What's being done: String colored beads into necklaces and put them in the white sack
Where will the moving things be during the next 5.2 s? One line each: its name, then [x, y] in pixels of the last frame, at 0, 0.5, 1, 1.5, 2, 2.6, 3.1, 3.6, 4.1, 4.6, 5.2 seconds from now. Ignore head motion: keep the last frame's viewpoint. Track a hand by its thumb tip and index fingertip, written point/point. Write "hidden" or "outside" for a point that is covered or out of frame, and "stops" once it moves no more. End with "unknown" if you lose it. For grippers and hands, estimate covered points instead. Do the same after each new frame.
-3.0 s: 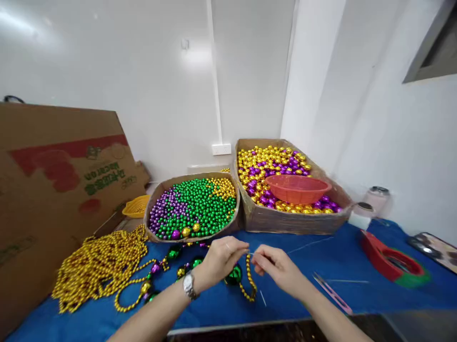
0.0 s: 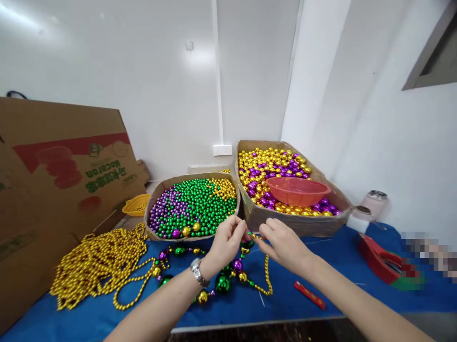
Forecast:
thin white thread: hidden [297, 242] [297, 242] [297, 242] [288, 241] [284, 238] [285, 239] [285, 240] [286, 240] stops
left hand: [248, 221]/[247, 233] [246, 225]/[245, 235] [250, 245]/[241, 252] [242, 242]/[239, 251] [247, 257]/[245, 267] [239, 249]/[238, 252] [238, 249]/[231, 234] [240, 257]/[233, 233] [237, 255]/[240, 256] [241, 259]/[245, 262] [238, 254]/[242, 257]
right hand: [255, 235]/[264, 243] [258, 250]/[254, 233] [250, 253]/[244, 239] [261, 262]/[257, 266] [250, 252]/[248, 255] [252, 246]/[251, 251] [244, 253]/[243, 263] [244, 252]/[240, 254] [247, 257]/[247, 267] [248, 250]/[250, 260] [247, 248]/[250, 258]

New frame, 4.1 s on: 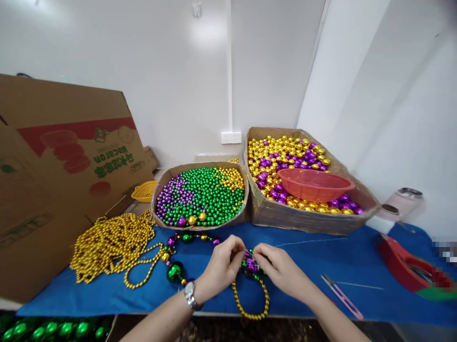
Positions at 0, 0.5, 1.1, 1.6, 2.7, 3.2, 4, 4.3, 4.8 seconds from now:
thin white thread: [303, 242] [305, 243] [306, 246] [306, 247] [311, 249] [292, 245] [284, 246] [310, 245] [300, 244]
left hand: [244, 251]/[247, 252] [248, 255]/[253, 259] [245, 250]/[250, 254] [247, 251]/[248, 257] [246, 246]/[247, 251] [232, 238]/[231, 241] [232, 229]/[240, 238] [258, 251]/[257, 256] [245, 239]/[245, 247]
right hand: [255, 253]/[255, 264] [256, 247]/[257, 257] [255, 245]/[258, 255] [252, 245]/[255, 255] [245, 253]/[246, 258] [301, 231]/[299, 241] [292, 237]/[288, 241] [258, 213]/[255, 216] [249, 252]/[246, 257]

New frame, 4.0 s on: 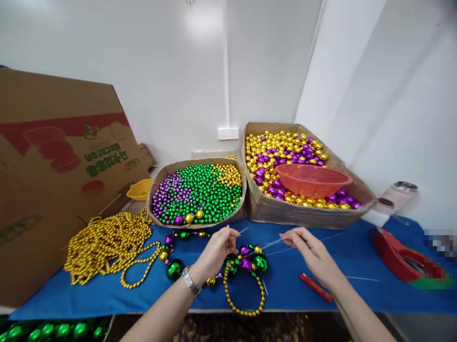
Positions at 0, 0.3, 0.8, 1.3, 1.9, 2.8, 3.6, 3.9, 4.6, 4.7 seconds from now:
green, purple and gold bead necklace: [230, 268] [233, 269] [229, 266] [227, 270] [228, 267] [231, 266] [239, 259] [227, 252] [232, 264] [232, 264]
pink thread snips: [339, 290] [339, 290] [339, 290] [339, 290] [339, 290] [339, 290] [339, 290] [335, 283] [278, 260] [276, 259]
thin white thread: [282, 243] [306, 242] [298, 243] [297, 244] [300, 243] [300, 243] [295, 243] [296, 242] [302, 243] [301, 242]
left hand: [229, 227]/[237, 236] [255, 249]/[254, 254] [242, 237]/[243, 245] [243, 240]/[242, 250] [227, 235]/[226, 247] [247, 238]/[250, 247] [250, 243]/[248, 236] [238, 228]/[237, 219] [262, 260]/[264, 241] [263, 262]/[266, 242]
right hand: [290, 234]/[285, 237] [255, 210]/[252, 213] [246, 250]/[244, 254] [240, 246]/[238, 254] [273, 239]/[269, 243] [248, 248]/[252, 262] [314, 244]/[311, 243] [338, 287]/[332, 283] [275, 261]/[270, 265] [273, 261]/[269, 266]

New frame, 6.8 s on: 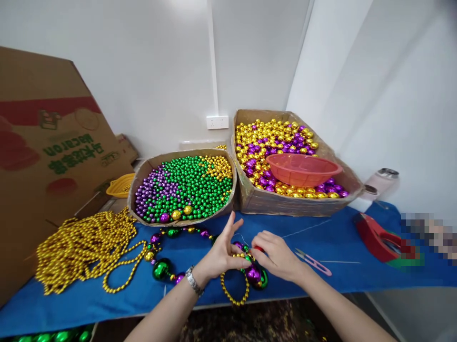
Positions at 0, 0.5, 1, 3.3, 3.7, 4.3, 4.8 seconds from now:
red lighter: [259, 249] [257, 249] [274, 244] [287, 268] stops
thin white thread: [300, 230] [300, 230] [300, 230] [300, 230] [300, 230] [300, 230] [251, 236]
left hand: [250, 266]/[232, 212] [250, 266]/[234, 213] [251, 249]/[239, 209] [321, 298]/[318, 281] [232, 242]/[234, 233] [215, 263]/[217, 261] [214, 252]/[217, 249]
right hand: [251, 248]/[255, 253] [251, 247]/[253, 250] [271, 247]/[268, 241] unknown

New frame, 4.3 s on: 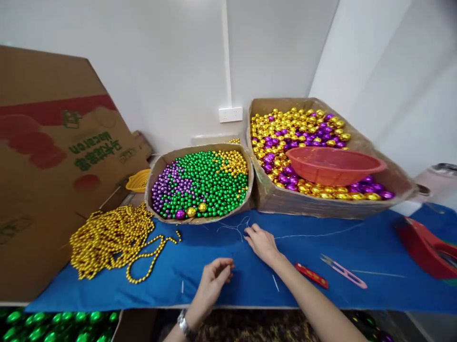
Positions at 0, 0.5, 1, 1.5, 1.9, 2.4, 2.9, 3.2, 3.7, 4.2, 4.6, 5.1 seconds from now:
thin white thread: [286, 237] [274, 241] [260, 268] [258, 269] [259, 263] [263, 259] [260, 259] [260, 259] [264, 248] [268, 247] [265, 251] [265, 251]
left hand: [232, 264]/[234, 261] [230, 253]/[233, 250] [209, 230]/[213, 222] [200, 230]/[205, 226] [214, 238]/[218, 240] [213, 247]/[216, 249] [218, 248]/[220, 248] [217, 245]/[217, 243] [219, 249]/[214, 233] [222, 252]/[224, 255] [226, 254]/[227, 257] [229, 256]/[228, 263]
right hand: [247, 236]/[244, 235] [250, 271]/[249, 279] [238, 238]/[238, 237] [240, 236]/[240, 239] [299, 305]/[295, 304] [226, 243]/[228, 245] [226, 269]/[228, 273] [227, 274]/[228, 279] [231, 253]/[226, 243] [239, 242]/[236, 249] [232, 265]/[227, 267] [233, 269]/[227, 271]

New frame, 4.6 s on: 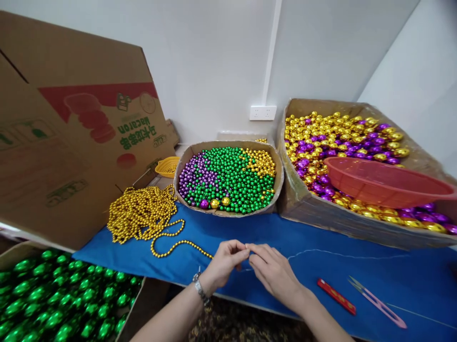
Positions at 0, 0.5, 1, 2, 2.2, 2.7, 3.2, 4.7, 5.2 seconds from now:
long gold bead strand: [144, 215] [144, 216] [144, 216] [142, 216] [141, 217] [176, 243] [180, 247] [173, 248] [158, 229]
thin white thread: [293, 256] [292, 257] [297, 256] [292, 254] [296, 256] [314, 251] [315, 250] [315, 250] [254, 236]
left hand: [251, 250]/[250, 254] [253, 253]/[249, 259] [256, 258]/[253, 265] [248, 254]/[248, 260] [244, 259]/[244, 262] [207, 275]/[208, 276] [197, 273]/[198, 273] [218, 252]/[217, 256] [198, 231]/[198, 232]
right hand: [255, 263]/[248, 263] [255, 266]/[248, 267] [259, 253]/[253, 251] [282, 241]/[279, 241] [255, 256]/[246, 247] [276, 272]/[282, 280] [300, 291]/[310, 301] [223, 258]/[221, 254] [343, 247]/[348, 247]

